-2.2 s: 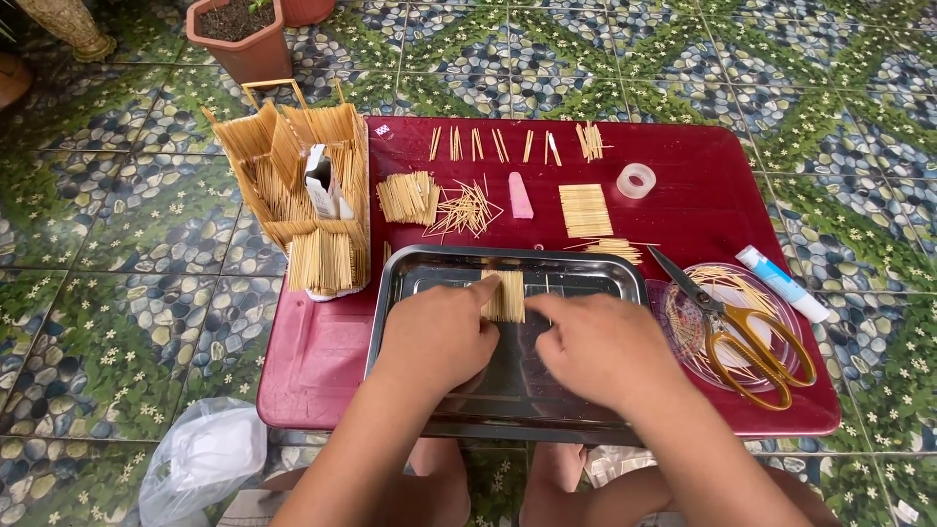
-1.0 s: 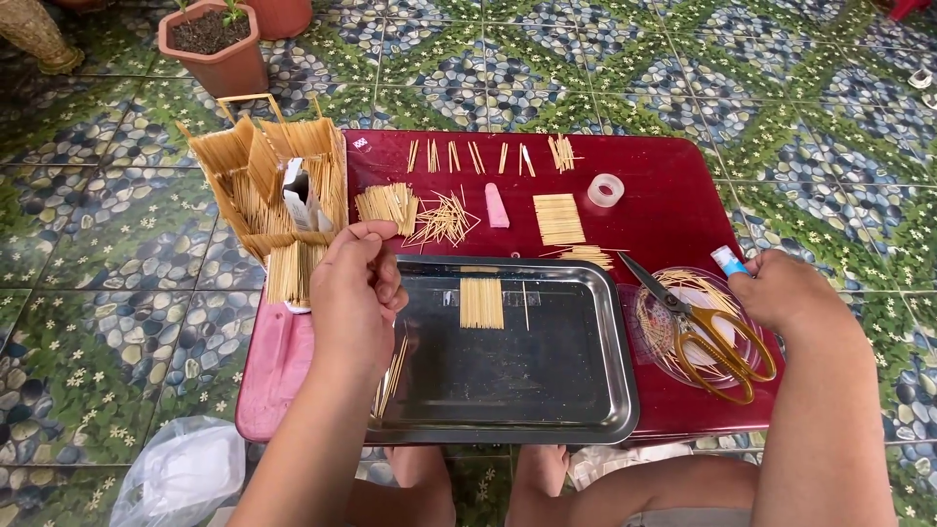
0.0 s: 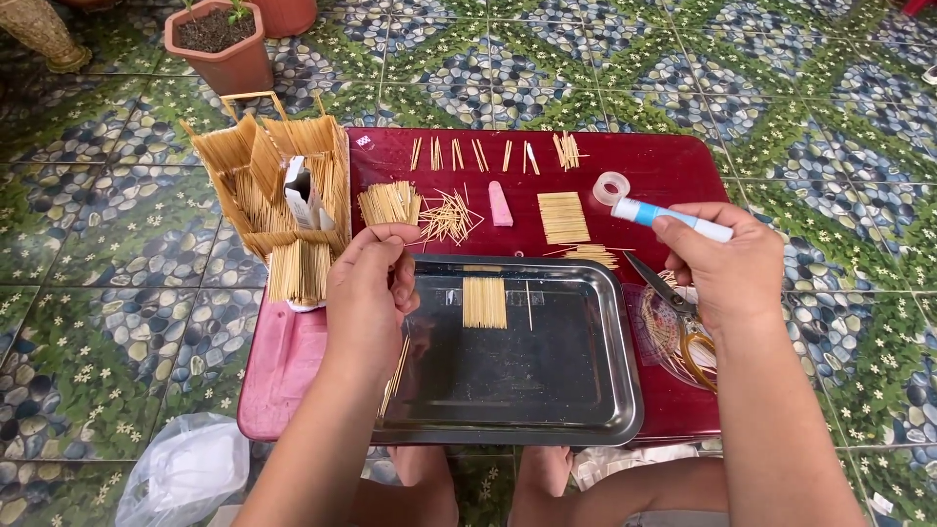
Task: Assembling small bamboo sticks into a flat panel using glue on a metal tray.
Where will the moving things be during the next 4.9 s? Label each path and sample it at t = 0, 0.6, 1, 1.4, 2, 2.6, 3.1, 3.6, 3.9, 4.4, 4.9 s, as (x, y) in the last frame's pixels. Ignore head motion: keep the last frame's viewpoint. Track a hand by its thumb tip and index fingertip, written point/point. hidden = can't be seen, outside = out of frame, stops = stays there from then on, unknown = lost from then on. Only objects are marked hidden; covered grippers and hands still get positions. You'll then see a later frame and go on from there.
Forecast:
blue and white glue tube: (671, 221) (624, 250) (541, 298) (530, 308) (529, 306) (541, 297) (540, 296) (529, 298) (522, 309) (528, 306) (533, 301)
white glue cap: (625, 209) (603, 290) (513, 277) (488, 291) (487, 287) (399, 281) (395, 283) stops
small translucent inner cap: hidden hidden hidden hidden hidden (507, 280) (507, 279) (512, 280) (499, 289) (458, 265) (420, 294)
left hand: (392, 246)/(416, 232) (417, 250)/(437, 240) (510, 293)/(511, 242) (508, 294)/(509, 264) (494, 288)/(496, 275) (402, 299)/(403, 274) (423, 288)/(418, 262) (512, 294)/(508, 242) (528, 306)/(506, 242) (473, 276)/(467, 252) (408, 296)/(418, 279)
right hand: (666, 223)/(674, 213) (620, 225)/(597, 225) (516, 309)/(516, 292) (517, 317)/(507, 295) (514, 317)/(508, 291) (528, 304)/(529, 280) (525, 306)/(529, 281) (508, 308)/(510, 326) (503, 318)/(505, 332) (506, 315)/(501, 319) (512, 308)/(507, 306)

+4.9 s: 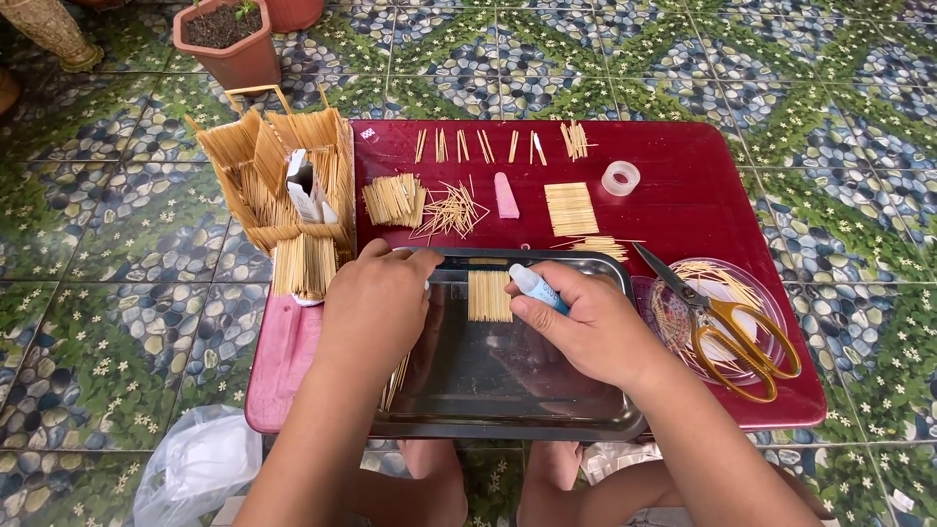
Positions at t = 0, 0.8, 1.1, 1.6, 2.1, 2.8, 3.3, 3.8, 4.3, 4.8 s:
blue and white glue tube: (540, 290) (554, 272) (558, 273) (565, 273) (612, 236) (544, 298) (537, 307) (536, 308) (530, 314) (536, 316)
left hand: (415, 288)/(425, 270) (471, 252)/(481, 235) (478, 251)/(487, 287) (559, 394)/(527, 421) (598, 390)/(561, 376) (508, 301)/(504, 280) (506, 308)/(505, 303) (522, 313)/(513, 302) (517, 321)/(503, 318) (521, 306)/(503, 324)
right hand: (519, 299)/(514, 296) (537, 290)/(524, 278) (539, 291)/(530, 280) (542, 291)/(534, 283) (582, 247)/(574, 242) (533, 315)/(528, 290) (532, 317)/(526, 301) (530, 321)/(533, 311) (516, 323)/(525, 319) (520, 323)/(532, 328)

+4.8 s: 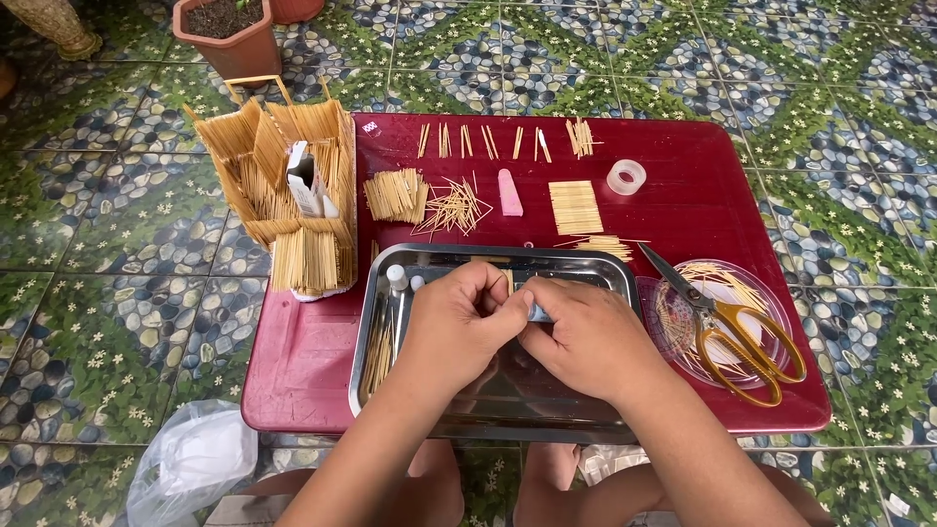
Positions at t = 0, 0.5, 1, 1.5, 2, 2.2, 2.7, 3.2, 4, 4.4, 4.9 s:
blue and white glue tube: (537, 312) (516, 310) (496, 308) (529, 299) (538, 295) stops
left hand: (523, 302)/(505, 319) (510, 291)/(497, 322) (524, 283)/(491, 317) (495, 286)/(489, 266) (432, 280)/(423, 281) (437, 289)/(430, 286) (435, 297)/(433, 293) (425, 290)/(429, 286) stops
right hand: (521, 319)/(533, 324) (517, 327)/(526, 331) (519, 323)/(534, 330) (520, 307)/(529, 312) (525, 300)/(531, 296) stops

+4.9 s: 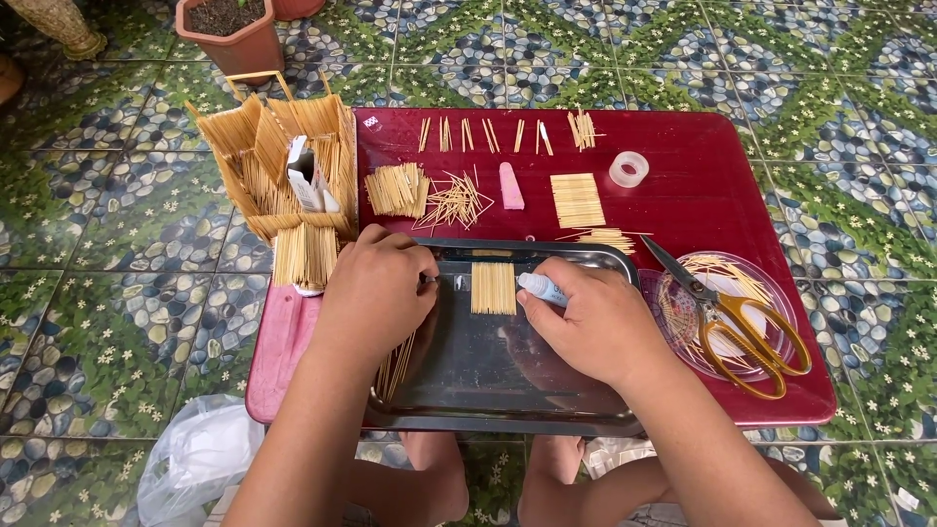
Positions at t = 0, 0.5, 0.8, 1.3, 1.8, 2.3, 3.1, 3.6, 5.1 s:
blue and white glue tube: (545, 288) (548, 286) (549, 287) (549, 286) (549, 288) (548, 287) (552, 284) (576, 262) (549, 257)
left hand: (422, 284)/(426, 279) (423, 284)/(423, 282) (426, 288)/(428, 282) (427, 287)/(429, 284) (425, 286)/(430, 285) (428, 287)/(430, 286) (441, 278)/(445, 263) (493, 257)/(493, 265) (475, 260)/(518, 264)
right hand: (531, 294)/(536, 286) (531, 293)/(539, 284) (532, 293)/(540, 284) (532, 292)/(540, 283) (531, 294)/(540, 283) (533, 294)/(542, 283) (534, 293)/(541, 281) (563, 278)/(572, 249) (553, 267)/(546, 242)

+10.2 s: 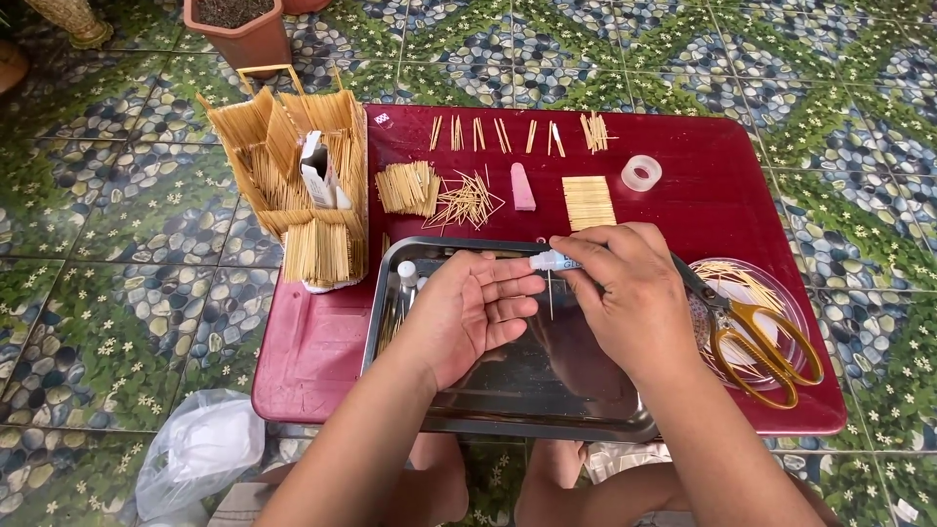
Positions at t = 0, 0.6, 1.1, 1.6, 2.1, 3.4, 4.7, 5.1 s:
blue and white glue tube: (559, 261) (560, 261) (560, 260) (560, 260) (566, 260) (713, 210) stops
left hand: (482, 257)/(530, 266) (483, 257)/(530, 267) (485, 257)/(528, 263) (486, 257)/(529, 261) (490, 256)/(529, 259) (483, 260)/(508, 249) (496, 308)/(505, 273) (498, 307)/(509, 275)
right hand: (563, 264)/(556, 244) (566, 264)/(557, 244) (565, 267)/(557, 245) (563, 267)/(557, 245) (564, 268)/(559, 244) (705, 220)/(717, 207) (542, 349)/(527, 325) (542, 353)/(531, 338)

